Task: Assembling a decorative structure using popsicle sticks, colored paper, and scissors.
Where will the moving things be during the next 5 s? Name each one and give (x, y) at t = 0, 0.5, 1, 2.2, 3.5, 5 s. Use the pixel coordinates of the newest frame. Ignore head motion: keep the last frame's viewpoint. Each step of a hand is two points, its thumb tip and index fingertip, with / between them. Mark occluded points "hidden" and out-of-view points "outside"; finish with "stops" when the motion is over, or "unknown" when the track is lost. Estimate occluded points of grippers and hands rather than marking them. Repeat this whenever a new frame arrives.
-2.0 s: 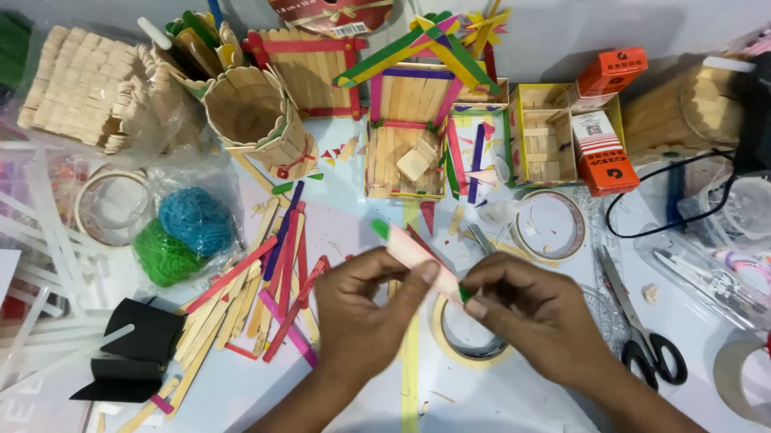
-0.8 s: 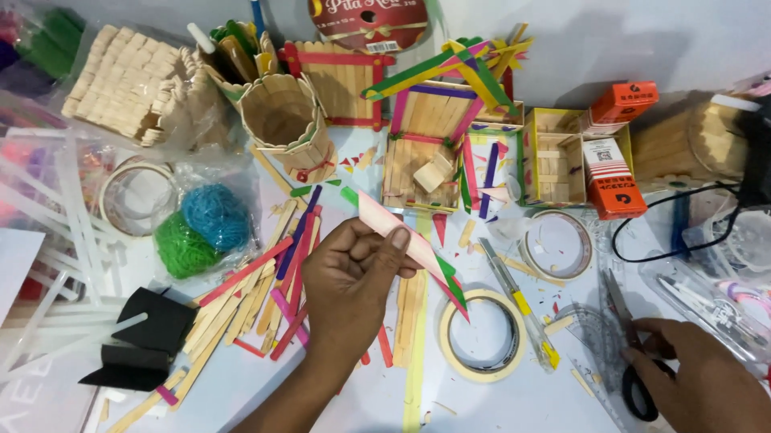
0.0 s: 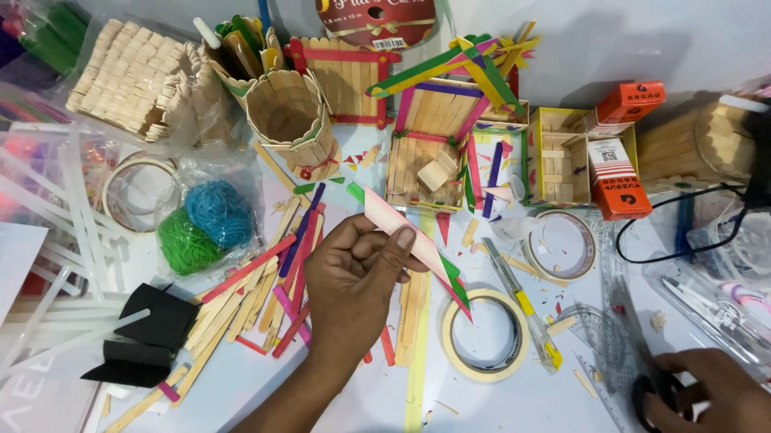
black-handled scissors: (644, 358) (577, 356) (485, 335) (482, 341) (482, 328) (485, 317)
pink and green stick panel with pale back: (404, 230) (409, 234) (416, 245) (401, 238) (415, 241) (416, 249)
left hand: (407, 235)/(397, 234) (417, 244)/(402, 240) (426, 255)/(408, 250) (409, 246)/(401, 233) (424, 253)/(402, 244) (431, 260)/(412, 258)
right hand: (647, 400)/(658, 362) (585, 414)/(574, 347) (488, 393)/(479, 333) (489, 396)/(464, 330) (479, 377)/(475, 315) (491, 371)/(484, 313)

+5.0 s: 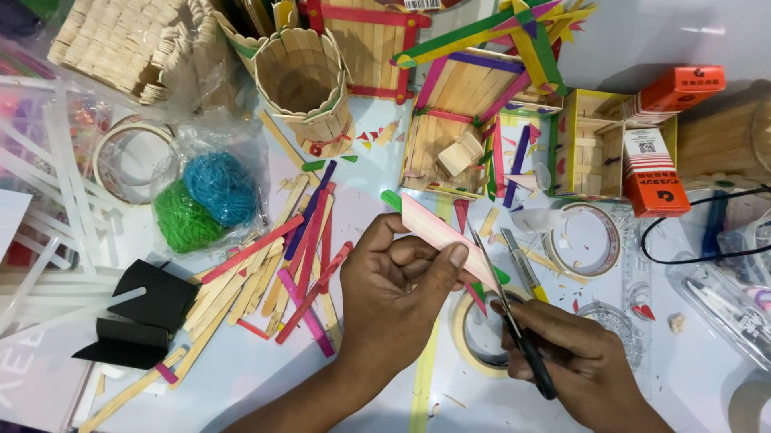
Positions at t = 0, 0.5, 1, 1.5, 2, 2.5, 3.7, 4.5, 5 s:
black-handled scissors: (507, 313) (512, 317) (516, 319) (515, 312) (516, 311) (519, 316) (516, 319) (553, 310) (524, 316)
pink and green stick panel with pale back: (443, 238) (448, 239) (448, 240) (450, 239) (452, 238) (459, 244) (463, 264) (464, 253) (455, 245)
left hand: (460, 252)/(437, 248) (462, 253)/(434, 244) (466, 253)/(442, 248) (466, 253)/(445, 248) (467, 253)/(438, 257) (473, 257)/(449, 253) (491, 290)/(470, 262) (493, 284)/(479, 260) (486, 267)/(472, 252)
right hand: (507, 367)/(503, 307) (511, 373)/(510, 308) (512, 368)/(506, 304) (513, 367)/(510, 304) (513, 367)/(508, 303) (516, 367)/(511, 297) (530, 356)/(533, 301) (533, 367)/(558, 297) (525, 373)/(516, 302)

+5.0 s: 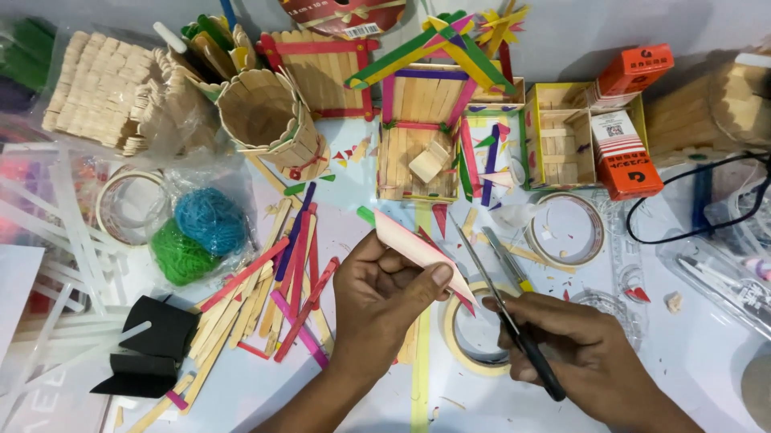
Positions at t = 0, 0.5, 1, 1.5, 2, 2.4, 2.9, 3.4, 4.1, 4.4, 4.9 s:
black-handled scissors: (504, 313) (577, 267) (574, 262) (532, 294) (489, 321) (490, 321) (487, 319) (486, 313) stops
pink and green stick panel with pale back: (417, 253) (482, 279) (478, 302) (432, 265) (414, 257) (417, 261) (417, 262) (415, 265) (414, 266) (415, 267) (419, 269)
left hand: (447, 270)/(435, 257) (466, 301)/(474, 300) (483, 308)/(479, 292) (453, 271)/(453, 264) (436, 262)/(433, 269) (444, 268)/(447, 263) (443, 268)/(446, 265) (441, 271)/(444, 268) (443, 270)/(447, 270) (443, 271)/(447, 273) (447, 273)/(451, 275)
right hand: (509, 369)/(495, 300) (543, 321)/(549, 264) (530, 308)/(542, 262) (503, 333)/(504, 280) (485, 375)/(468, 318) (484, 370)/(470, 315) (486, 368)/(472, 314) (486, 369)/(475, 309) (486, 370)/(488, 301) (485, 370)/(478, 306) (488, 372)/(489, 300)

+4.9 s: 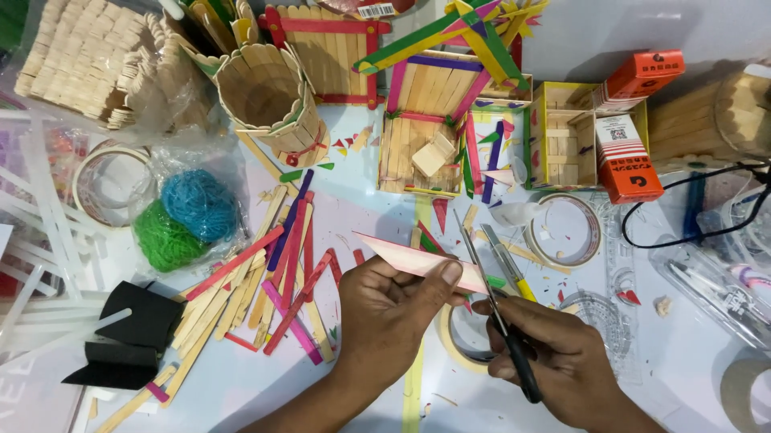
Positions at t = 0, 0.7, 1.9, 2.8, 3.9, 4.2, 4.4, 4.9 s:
black-handled scissors: (495, 310) (499, 311) (620, 273) (619, 281) stops
pink and green stick panel with pale back: (425, 263) (428, 266) (366, 224) (507, 317) (368, 238) (381, 252) (406, 280) (431, 280)
plain wooden layered stick piece: (428, 326) (428, 326) (428, 326) (428, 326) (404, 308) (434, 293) (466, 261) (472, 262)
left hand: (455, 269)/(457, 271) (458, 272)/(462, 273) (396, 231)/(399, 233) (497, 317)/(528, 329) (383, 222)/(387, 208) (398, 240)/(404, 224) (423, 272)/(433, 250) (440, 287)/(451, 268)
right hand: (487, 369)/(490, 297) (487, 362)/(480, 302) (637, 327)/(635, 282) (540, 274)/(528, 283) (394, 289)/(426, 274) (423, 270)/(436, 264) (471, 245)/(471, 237) (473, 248)/(476, 241)

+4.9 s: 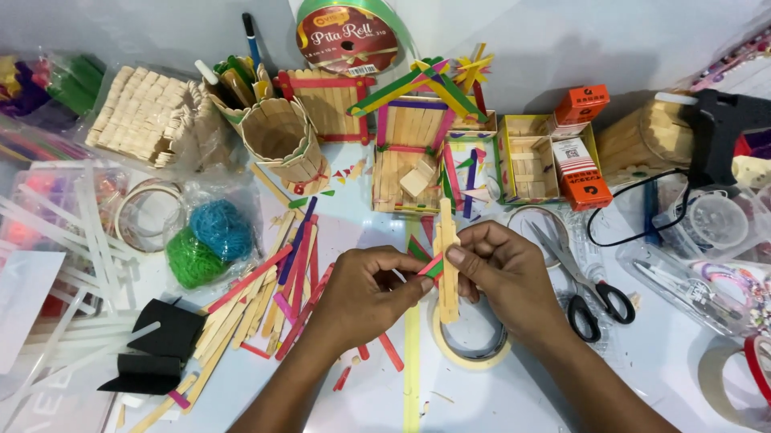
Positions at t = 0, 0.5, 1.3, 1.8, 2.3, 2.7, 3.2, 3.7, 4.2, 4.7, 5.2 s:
pink and green stick panel with pale back: (416, 280) (406, 279) (374, 253) (388, 257) (396, 265) (401, 271) stops
pink and green pointed stick panel: (420, 253) (420, 253) (437, 247) (438, 255) (442, 267) (464, 287) (475, 297) (471, 291) (473, 295) (468, 285) (465, 283)
plain wooden layered stick piece: (447, 261) (435, 266) (402, 236) (412, 244) (424, 253) (434, 263) stops
left hand: (423, 284)/(433, 270) (424, 278)/(429, 270) (399, 251)/(403, 247) (407, 255)/(411, 253) (416, 263)/(421, 258) (425, 270)/(429, 264) stops
right hand: (451, 253)/(454, 248) (449, 254)/(438, 256) (447, 261)/(440, 241) (453, 255)/(442, 243) (447, 259)/(436, 248) (445, 265)/(439, 262) (442, 268)/(437, 262) (446, 265)/(441, 256) (444, 269)/(439, 265) (452, 265)/(445, 260) (452, 265)/(447, 257)

